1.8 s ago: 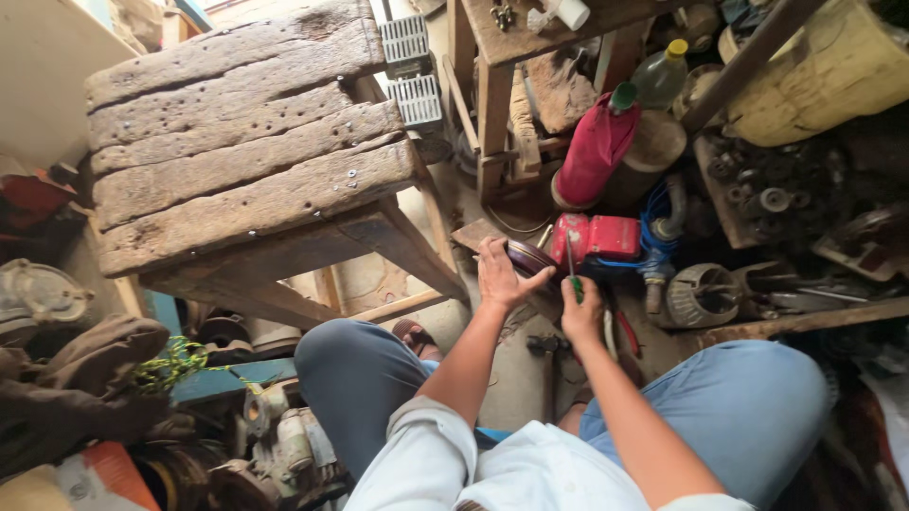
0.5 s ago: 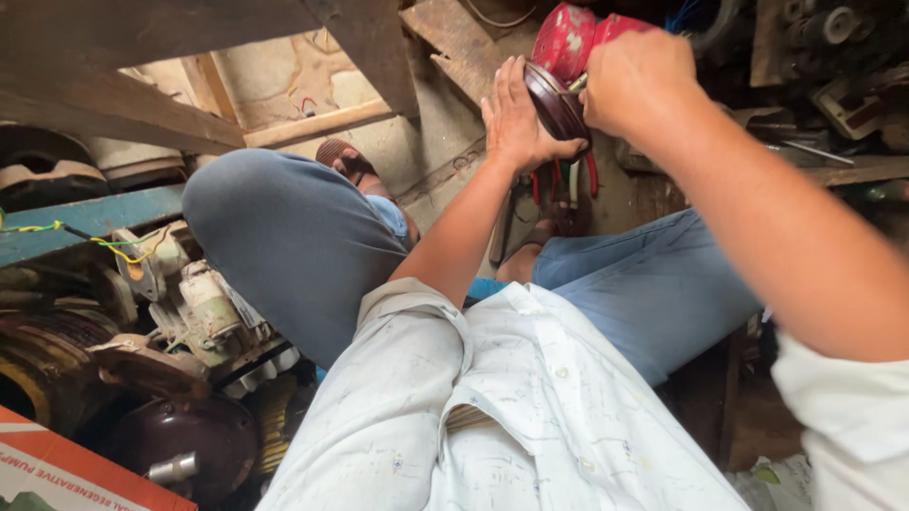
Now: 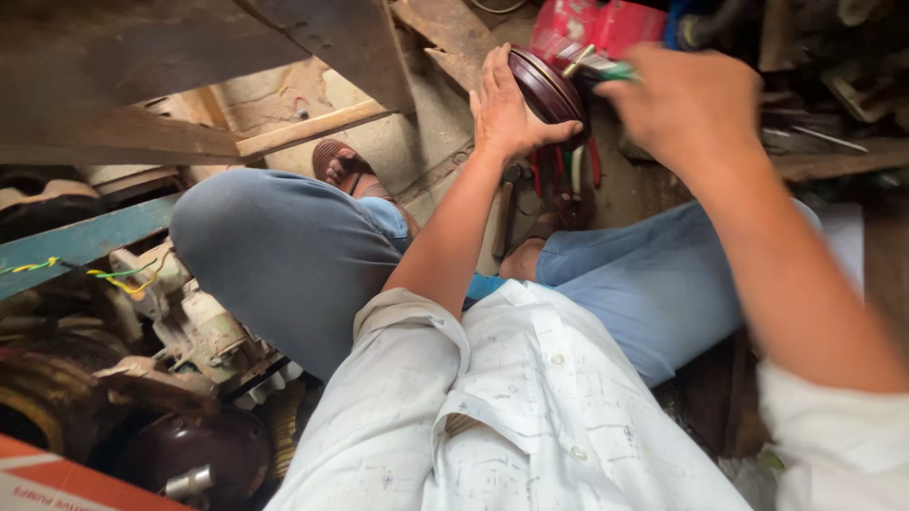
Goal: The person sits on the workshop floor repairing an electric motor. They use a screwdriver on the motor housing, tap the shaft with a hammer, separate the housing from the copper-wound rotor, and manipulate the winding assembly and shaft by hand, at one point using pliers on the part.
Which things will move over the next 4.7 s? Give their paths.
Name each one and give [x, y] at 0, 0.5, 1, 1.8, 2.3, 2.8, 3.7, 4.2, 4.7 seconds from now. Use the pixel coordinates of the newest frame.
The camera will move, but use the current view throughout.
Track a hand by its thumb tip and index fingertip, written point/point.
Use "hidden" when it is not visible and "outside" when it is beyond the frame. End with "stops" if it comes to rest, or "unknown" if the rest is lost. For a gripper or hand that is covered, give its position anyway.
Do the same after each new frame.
maroon motor with shaft and copper windings: [547, 91] [499, 124] [489, 105] [499, 88] [488, 76] stops
green-handled screwdriver: [611, 71] [559, 152] [553, 131] [509, 129] [536, 102] [466, 115] [506, 30] [423, 38] [431, 51]
green-handled screwdriver: [560, 162] [560, 162] [560, 162] [560, 162] [560, 162] [560, 162] [560, 162] [560, 162] [550, 127]
left hand: [575, 126]/[500, 38] [519, 100]/[454, 75] [492, 68]/[449, 66] [501, 73]/[477, 62] [529, 126]/[519, 113] [467, 126]/[464, 130] [521, 17]/[484, 36] [456, 49]/[421, 49] [462, 37]/[427, 52]
right hand: [614, 93]/[642, 83] [584, 106]/[554, 126] [572, 86]/[555, 81] [499, 125]/[507, 133] [437, 123]/[440, 88] [374, 89]/[384, 76] [513, 148]/[519, 159] [556, 140]/[593, 112] [551, 136]/[564, 119]

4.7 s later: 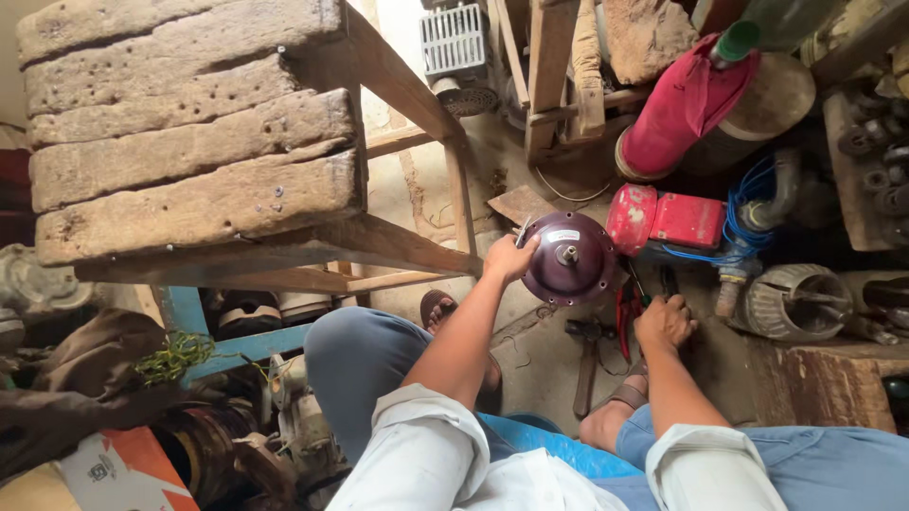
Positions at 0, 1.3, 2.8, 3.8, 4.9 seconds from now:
maroon motor with shaft and copper windings: [568, 258] [552, 268] [571, 280] [543, 335] [531, 304]
round maroon motor cover: hidden hidden hidden [542, 347] [530, 314]
green-handled screwdriver: [520, 238] [527, 237] [533, 256] [491, 342] hidden
green-handled screwdriver: [643, 298] [645, 346] [665, 347] [597, 332] [582, 294]
left hand: [542, 230]/[519, 238] [565, 260]/[518, 225] [586, 281]/[521, 257] [535, 346]/[522, 335] [509, 297]/[477, 293]
right hand: [642, 307]/[656, 292] [630, 331]/[642, 337] [650, 339]/[660, 349] [570, 331]/[572, 334] [557, 290]/[579, 275]

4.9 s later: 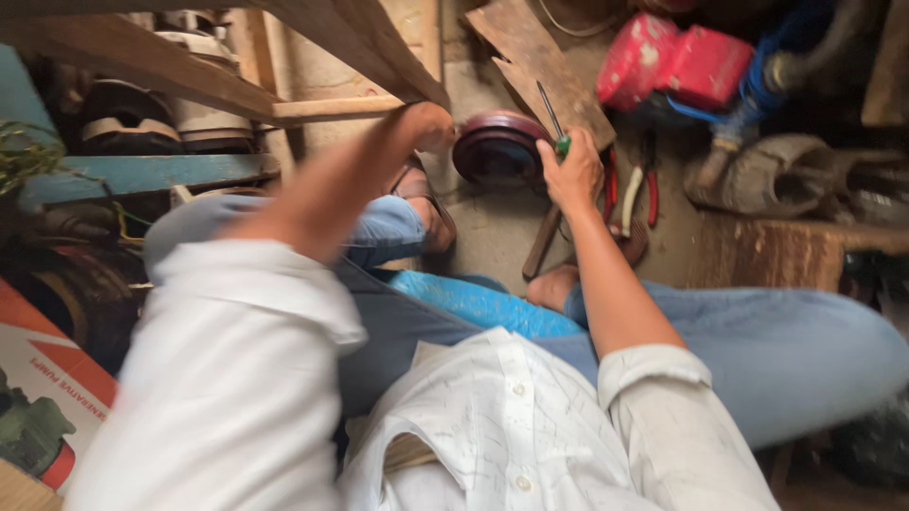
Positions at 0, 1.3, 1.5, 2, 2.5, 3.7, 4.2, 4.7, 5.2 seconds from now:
round maroon motor cover: [500, 160] [491, 151] [491, 151] [491, 151] [491, 151] [491, 151] [491, 151] [480, 187] [509, 246]
green-handled screwdriver: hidden hidden [417, 146] [418, 145] [420, 153] hidden [377, 196] [377, 210] [309, 185]
green-handled screwdriver: [561, 142] [607, 134] [607, 134] [598, 158] [601, 173] [572, 210] [574, 213] [532, 209] [539, 263]
left hand: [477, 140]/[437, 134] [416, 178]/[417, 154] [411, 174]/[418, 149] [418, 147]/[413, 149] [418, 155]/[415, 155] [416, 199]/[410, 202] [426, 173]/[420, 190] [421, 172]/[421, 172] [356, 152]/[353, 128]
right hand: [535, 134]/[563, 118] [600, 140]/[602, 127] [598, 146]/[592, 130] [592, 164]/[579, 155] [597, 181]/[583, 169] [564, 213]/[560, 200] [569, 218]/[561, 204] [518, 211]/[532, 201] [512, 276]/[530, 254]

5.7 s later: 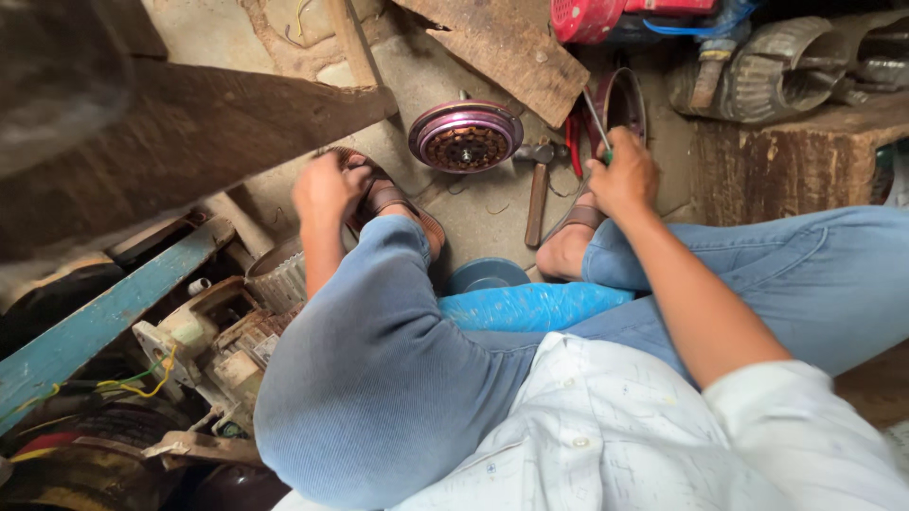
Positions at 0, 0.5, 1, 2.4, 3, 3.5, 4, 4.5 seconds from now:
maroon motor with shaft and copper windings: [464, 138] [464, 137] [524, 159] [674, 282] [560, 76] [521, 31] [485, 33] [497, 9]
green-handled screwdriver: [606, 149] [521, 118] [645, 111] outside [606, 87] [570, 34] [493, 218] [493, 248]
wooden-handled hammer: [538, 193] [538, 193] [538, 193] [538, 193] [538, 193] [538, 193] [538, 193] [557, 190]
left hand: [363, 171]/[344, 168] [419, 144]/[409, 132] [449, 121]/[445, 154] [567, 203]/[534, 216] [526, 28]/[556, 22] outside [497, 28]/outside [505, 35]/outside
right hand: [590, 163]/[607, 152] [499, 126]/[508, 105] [601, 106]/[595, 125] [869, 287]/[862, 202] [573, 52]/[586, 4] [528, 3]/outside [483, 218]/[495, 205] [516, 175]/[555, 159]

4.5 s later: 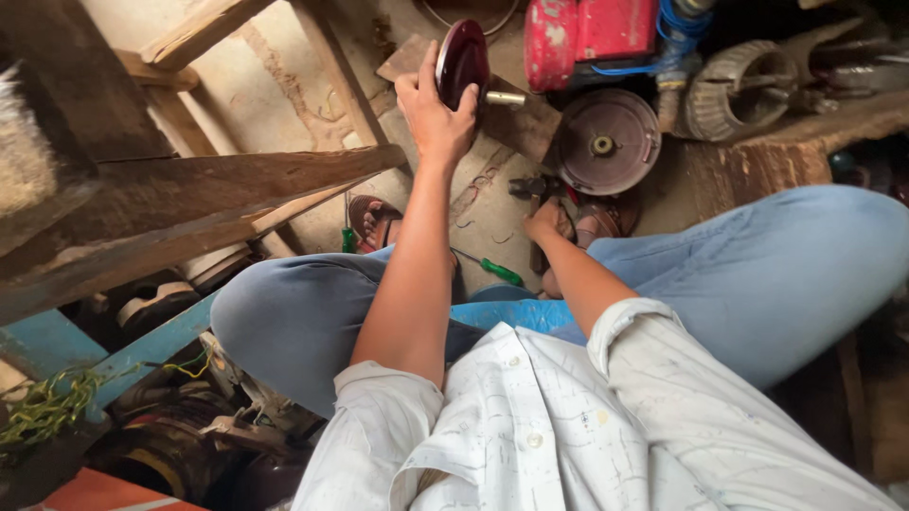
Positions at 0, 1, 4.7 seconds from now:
maroon motor with shaft and copper windings: [463, 71] [463, 91] [480, 81]
wooden-handled hammer: [537, 213] [591, 134] [589, 99]
left hand: [472, 90]/[429, 41] [477, 76]/[437, 46] [489, 51]/[465, 59]
right hand: [513, 204]/[550, 187] [585, 116]/[585, 116] [578, 74]/[586, 77]

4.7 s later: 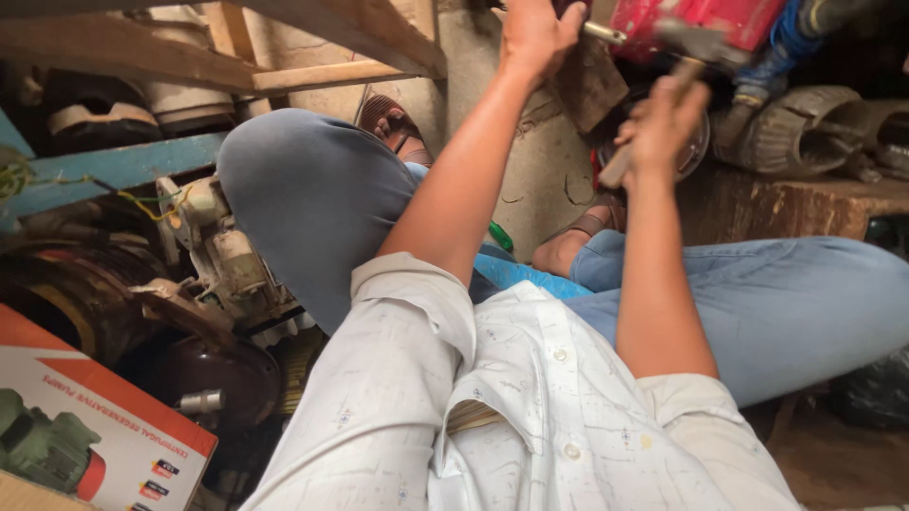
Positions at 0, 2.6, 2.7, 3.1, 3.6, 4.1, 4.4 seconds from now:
maroon motor with shaft and copper windings: [571, 20] hidden hidden hidden [572, 46] [623, 49] [629, 52]
wooden-handled hammer: [675, 85] hidden hidden [597, 174] [499, 178] [559, 207] [559, 207]

